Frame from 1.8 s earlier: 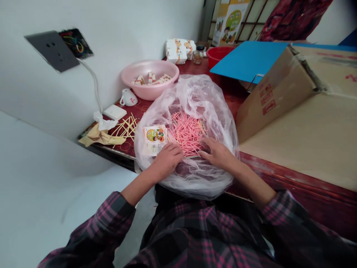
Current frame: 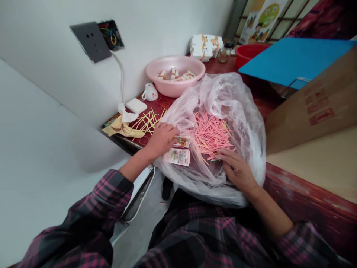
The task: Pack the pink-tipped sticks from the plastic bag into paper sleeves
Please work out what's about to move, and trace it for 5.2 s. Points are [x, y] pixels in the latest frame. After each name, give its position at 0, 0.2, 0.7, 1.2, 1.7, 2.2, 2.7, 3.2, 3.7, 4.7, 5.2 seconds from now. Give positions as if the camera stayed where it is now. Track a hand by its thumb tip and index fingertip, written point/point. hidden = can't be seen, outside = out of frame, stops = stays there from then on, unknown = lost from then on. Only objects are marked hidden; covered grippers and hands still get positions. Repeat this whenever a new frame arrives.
stack of printed sleeves: [178, 150] [182, 156] [181, 155] [175, 152] stops
printed paper sleeve: hidden hidden hidden hidden [182, 149] [212, 155] [216, 164] [213, 167] [212, 167] [213, 168] [213, 163]
left hand: [175, 140]/[178, 139] [177, 154]/[178, 154] [180, 148]/[180, 149] [179, 145]/[177, 151] [177, 143]/[175, 148] [208, 155]/[204, 136] [212, 158]/[215, 155] [209, 161]/[209, 166] [205, 160]/[207, 165] [206, 163]/[208, 167] [206, 155]/[206, 160]
right hand: [222, 162]/[212, 158] [222, 162]/[212, 158] [222, 162]/[212, 159] [226, 160]/[217, 156] [214, 153]/[208, 155] [221, 156]/[216, 158] [222, 158]/[220, 167] [219, 131]/[216, 130] [209, 138]/[210, 138] [216, 137]/[213, 141] [220, 128]/[220, 134]

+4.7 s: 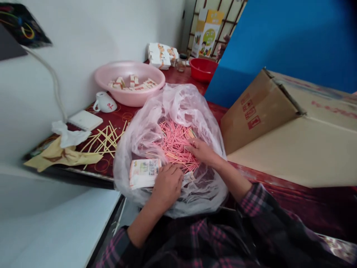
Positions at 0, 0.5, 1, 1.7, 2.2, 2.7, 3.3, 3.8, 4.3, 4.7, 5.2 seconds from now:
printed paper sleeve: [187, 178] [186, 175] [190, 146] [201, 185] [201, 184] [198, 182] [195, 178] [192, 157] [191, 153] [186, 154] [190, 161]
small bunch of pink sticks: hidden hidden hidden hidden hidden [195, 140] [198, 141] [212, 139] [204, 144] [216, 144] [219, 144]
left hand: [180, 174]/[183, 178] [179, 168]/[180, 173] [188, 142]/[186, 148] [196, 178]/[197, 182] [194, 179]/[195, 185] [191, 175]/[192, 182] [192, 172]/[189, 178] [190, 155]/[186, 158] [191, 151]/[186, 154] [184, 150]/[179, 153] [189, 158]/[182, 157]
right hand: [185, 146]/[184, 150] [187, 138]/[189, 143] unknown

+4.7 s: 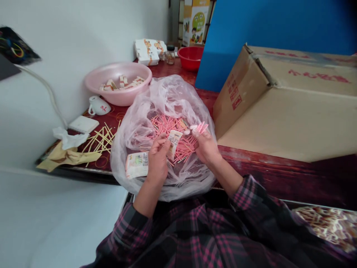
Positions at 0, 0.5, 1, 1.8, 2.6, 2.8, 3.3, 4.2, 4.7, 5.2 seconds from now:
printed paper sleeve: [173, 144] [178, 149] [181, 148] [184, 149] [182, 151] [181, 150] [178, 145] [193, 147] [223, 160] [263, 177]
small bunch of pink sticks: [200, 130] [202, 130] [188, 147] [199, 129] [190, 139] [187, 148] hidden hidden hidden hidden
left hand: [171, 140]/[167, 143] [176, 146]/[170, 147] [178, 147]/[178, 149] [181, 146]/[176, 147] [181, 144]/[176, 146] [180, 143]/[174, 145] [176, 141]/[171, 142] [185, 148]/[181, 152] [146, 162]/[150, 158] [147, 154]/[151, 155]
right hand: [191, 129]/[189, 131] [195, 130]/[193, 137] [180, 149]/[192, 155] [198, 113]/[178, 121] [179, 131]/[175, 124] [180, 131]/[173, 125] [181, 138]/[179, 133] [186, 146]/[186, 143] unknown

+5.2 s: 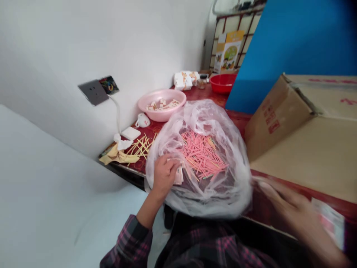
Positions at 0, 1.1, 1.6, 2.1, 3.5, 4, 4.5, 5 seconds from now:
printed paper sleeve: [176, 167] [208, 184] [210, 190] [214, 184] [216, 166] [201, 161] [215, 185] [214, 186]
left hand: [177, 163]/[180, 165] [207, 180]/[206, 183] [206, 183]/[206, 188] [210, 179]/[212, 182] [211, 160]/[211, 166] [199, 160]/[198, 163] [209, 180]/[209, 186] [209, 180]/[209, 186]

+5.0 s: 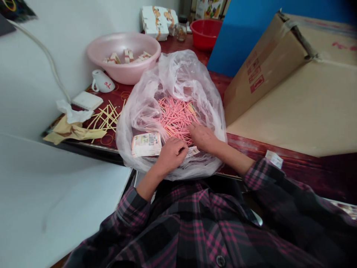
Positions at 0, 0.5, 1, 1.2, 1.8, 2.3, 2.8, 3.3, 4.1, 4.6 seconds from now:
printed paper sleeve: [192, 152] [191, 151] [194, 125] [184, 118] [184, 124] [190, 131] [184, 133] [185, 132] [188, 136] [188, 134]
small bunch of pink sticks: [194, 125] [195, 126] [194, 121] [193, 118] [199, 117] [198, 121] [200, 123] [216, 117] [202, 130] [216, 122]
left hand: [187, 148]/[187, 153] [186, 147]/[186, 151] [191, 119]/[189, 125] [179, 114]/[183, 120] [181, 118]/[183, 117] [189, 127]/[183, 131] [184, 128]/[179, 129] [184, 128]/[179, 128] [187, 134]/[185, 133] [185, 131]/[184, 133]
right hand: [193, 132]/[188, 132] [191, 125]/[190, 127] [179, 131]/[176, 130] [183, 121]/[183, 125] [188, 110]/[185, 114] [190, 123]/[186, 119] [195, 122]/[189, 118] [201, 114]/[197, 119] [188, 131]/[191, 136] [202, 118]/[196, 127]

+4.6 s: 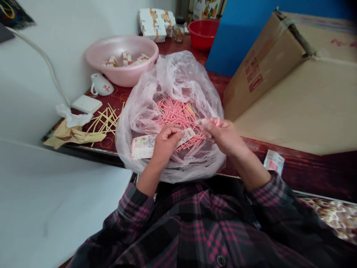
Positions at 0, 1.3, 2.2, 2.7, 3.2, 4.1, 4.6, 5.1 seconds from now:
printed paper sleeve: [186, 136] [191, 136] [223, 134] [272, 165] [260, 162] [260, 162] [260, 162] hidden
printed paper sleeve: hidden hidden hidden hidden [150, 139] [183, 144] [182, 149] [182, 148]
small bunch of pink sticks: [214, 123] [202, 124] hidden hidden hidden hidden hidden hidden
left hand: [183, 132]/[182, 134] [190, 129]/[187, 132] [204, 137]/[196, 126] [153, 141]/[153, 139] [146, 135]/[147, 138] [179, 142]/[179, 138] [177, 145]/[177, 151] [177, 145]/[177, 151]
right hand: [200, 120]/[195, 128] [194, 112]/[183, 117] [201, 131]/[199, 130] [273, 155]/[272, 150] [203, 144]/[197, 143] [180, 140]/[187, 147] [179, 123]/[166, 115] [177, 122]/[175, 124]

